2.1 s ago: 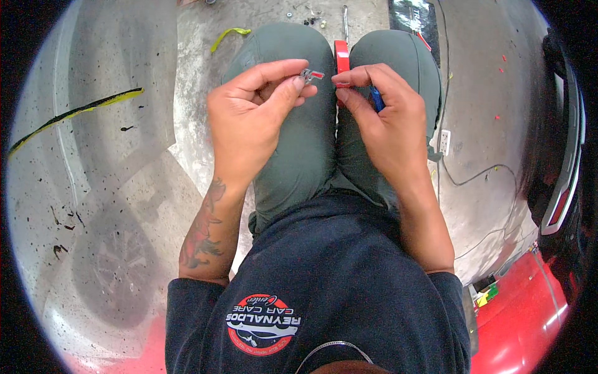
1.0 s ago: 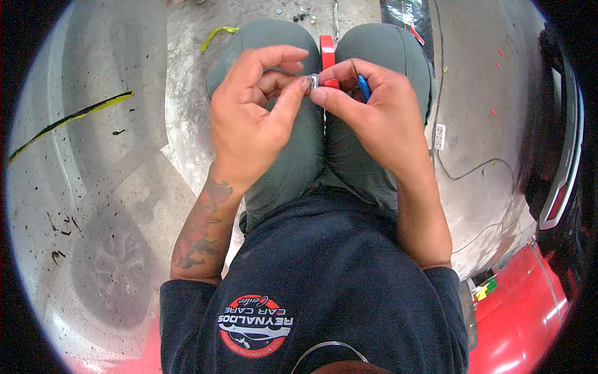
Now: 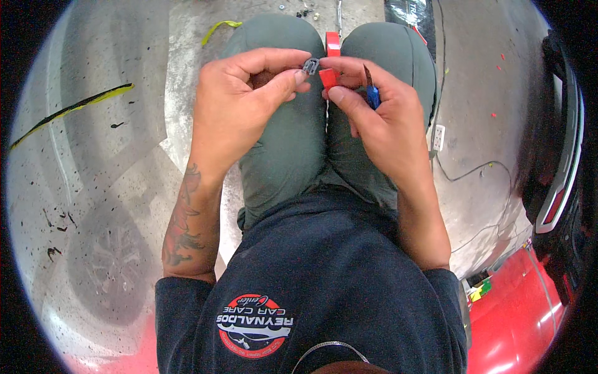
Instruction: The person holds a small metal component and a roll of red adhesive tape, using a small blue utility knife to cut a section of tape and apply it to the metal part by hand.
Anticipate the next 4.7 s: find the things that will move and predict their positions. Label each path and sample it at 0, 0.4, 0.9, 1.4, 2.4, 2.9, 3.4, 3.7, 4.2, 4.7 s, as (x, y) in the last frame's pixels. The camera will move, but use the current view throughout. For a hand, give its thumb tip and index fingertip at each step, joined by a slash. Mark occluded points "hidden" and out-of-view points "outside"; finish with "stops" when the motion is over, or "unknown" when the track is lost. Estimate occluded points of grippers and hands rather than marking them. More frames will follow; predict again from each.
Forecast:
small chrome metal emblem: (311, 66) (315, 67) (314, 73) (314, 74) (308, 82) (312, 85) (300, 93) (314, 104) (319, 110) (319, 110)
roll of red adhesive tape: (333, 45) (332, 48) (332, 49) (331, 49) (327, 49) (330, 49) (331, 56) (332, 60) stops
blue utility knife: (372, 93) (378, 88) (375, 88) (373, 87) (363, 86) (361, 92) (366, 103) (358, 130) (335, 140) (335, 145)
left hand: (293, 73)/(301, 57) (301, 71)/(311, 58) (300, 74)/(310, 62) (303, 78)/(311, 63) (305, 85)/(311, 69) (307, 90)/(304, 90) (299, 96)/(297, 90) (317, 107)/(311, 101) (319, 113)/(316, 110) (317, 112)/(314, 110)
right hand: (331, 90)/(330, 74) (330, 81)/(330, 73) (328, 83)/(328, 76) (326, 82)/(327, 77) (321, 83)/(327, 82) (322, 90)/(323, 82) (353, 102)/(356, 64) (347, 140)/(358, 119) (328, 144)/(335, 129) (330, 143)/(332, 127)

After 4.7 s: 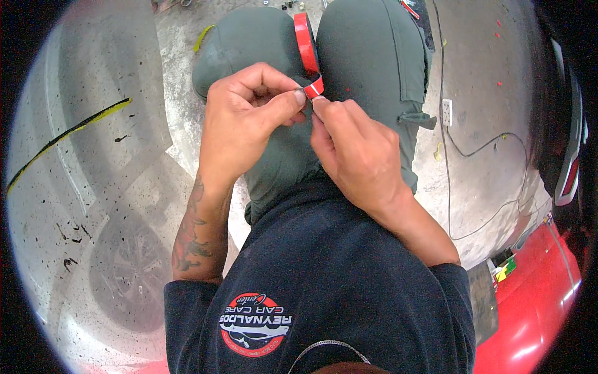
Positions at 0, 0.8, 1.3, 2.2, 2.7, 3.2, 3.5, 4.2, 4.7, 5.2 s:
small chrome metal emblem: (302, 92) (287, 103) (286, 115) (278, 114) (284, 114) (285, 114) (285, 114) (261, 112) (247, 103) (246, 83)
blue utility knife: (324, 125) (324, 132) (320, 140) (312, 152) hidden hidden hidden (304, 97) (273, 92) (316, 81)
left hand: (299, 94)/(297, 92) (286, 106)/(285, 101) (285, 118)/(284, 116) (279, 119)/(276, 113) (283, 118)/(281, 112) (284, 117)/(281, 113) (283, 117)/(281, 113) (258, 113)/(256, 106) (242, 107)/(239, 101) (237, 89)/(242, 73)
right hand: (320, 124)/(317, 107) (315, 136)/(319, 118) (303, 151)/(306, 134) (312, 155)/(311, 141) (305, 149)/(316, 144) (303, 146)/(312, 140) (303, 148)/(313, 141) (289, 115)/(295, 94) (272, 111)/(283, 95) (294, 91)/(286, 69)

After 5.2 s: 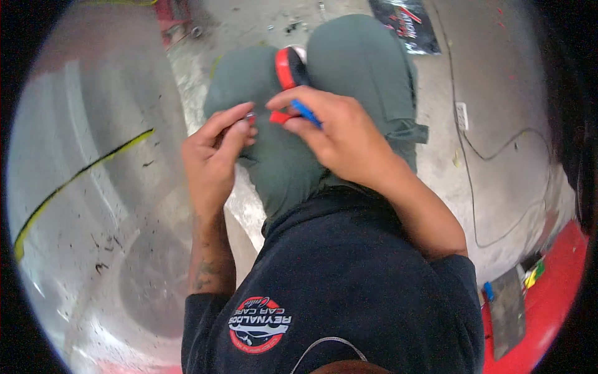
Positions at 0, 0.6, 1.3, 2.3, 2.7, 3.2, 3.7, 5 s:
small chrome metal emblem: (249, 118) (266, 121) (278, 126) (281, 125) (284, 123) (286, 123) (288, 119) (292, 129)
blue utility knife: (306, 112) (320, 103) (317, 100) (318, 96) (319, 95) (318, 95) (319, 96) (334, 114)
left hand: (242, 124)/(245, 108) (254, 118)/(259, 104) (268, 121)/(276, 111) (273, 118)/(282, 108) (278, 114)/(285, 107) (278, 117)/(286, 108) (282, 127)/(287, 109) (282, 131)/(291, 119)
right hand: (287, 123)/(278, 105) (293, 116)/(289, 111) (287, 127)/(290, 94) (291, 121)/(294, 93) (292, 119)/(295, 93) (296, 121)/(296, 92) (292, 121)/(297, 93) (306, 128)/(305, 112)

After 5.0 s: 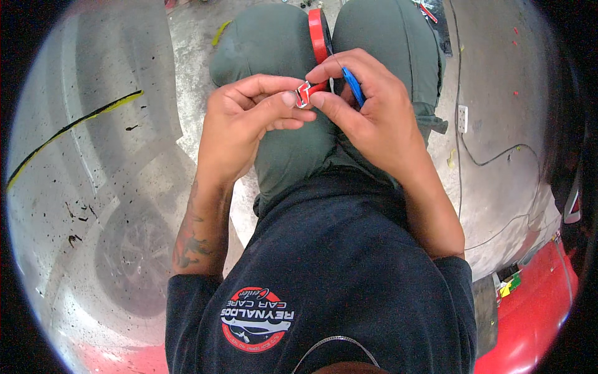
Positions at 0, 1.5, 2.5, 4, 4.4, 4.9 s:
small chrome metal emblem: (303, 94) (315, 114) (310, 111) stops
blue utility knife: (352, 85) hidden hidden (327, 123) (335, 128) (345, 134)
left hand: (293, 94)/(302, 85) (311, 120)/(309, 118) (308, 115)/(306, 113) stops
right hand: (320, 95)/(320, 78) (337, 151)/(333, 128) (332, 151)/(330, 128) (336, 150)/(336, 131) (337, 146)/(327, 120) (331, 146)/(328, 126)

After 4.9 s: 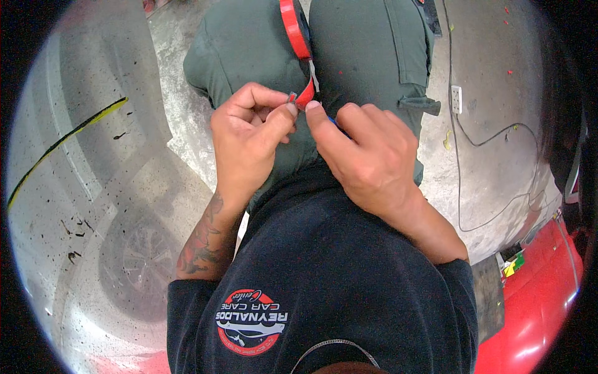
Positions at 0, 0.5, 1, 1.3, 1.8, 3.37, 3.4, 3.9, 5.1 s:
small chrome metal emblem: (292, 98) (290, 101) (286, 100) (285, 93) (289, 95) (287, 100) (287, 100) (282, 98) (274, 94)
blue utility knife: (334, 122) (329, 128) (325, 133) (330, 127) (304, 112) hidden hidden hidden hidden
left hand: (291, 104)/(288, 102) (289, 107)/(286, 104) (285, 106)/(282, 102) (284, 103)/(282, 94) (286, 104)/(287, 96) (286, 107)/(281, 102) (286, 107)/(280, 101) (283, 104)/(278, 100) (274, 102)/(269, 97)

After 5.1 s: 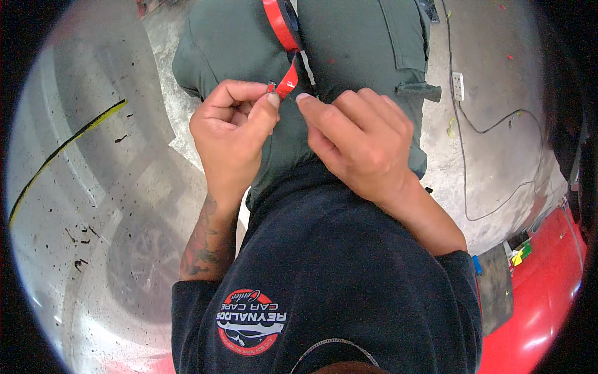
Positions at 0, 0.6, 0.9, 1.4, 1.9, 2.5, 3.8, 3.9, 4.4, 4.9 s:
small chrome metal emblem: (272, 88) (276, 89) (278, 91) (268, 80) (264, 80) (263, 81) (257, 95) (257, 95) (257, 90) (257, 89)
blue utility knife: hidden hidden (320, 110) (340, 128) (320, 120) (305, 116) (292, 124) stops
left hand: (272, 95)/(267, 91) (274, 98)/(270, 90) (277, 99)/(271, 91) (268, 88)/(265, 84) (264, 85)/(262, 80) (262, 86)/(257, 83) (252, 97)/(251, 99) (252, 98)/(250, 100) (251, 93)/(250, 94) (251, 91)/(251, 93)
right hand: (318, 121)/(306, 103) (318, 125)/(297, 98) (313, 124)/(300, 100) (318, 121)/(317, 103) (306, 117)/(304, 103) (298, 118)/(300, 106) (287, 131)/(284, 109) (287, 130)/(283, 108) (282, 128)/(281, 107) (286, 130)/(290, 112)

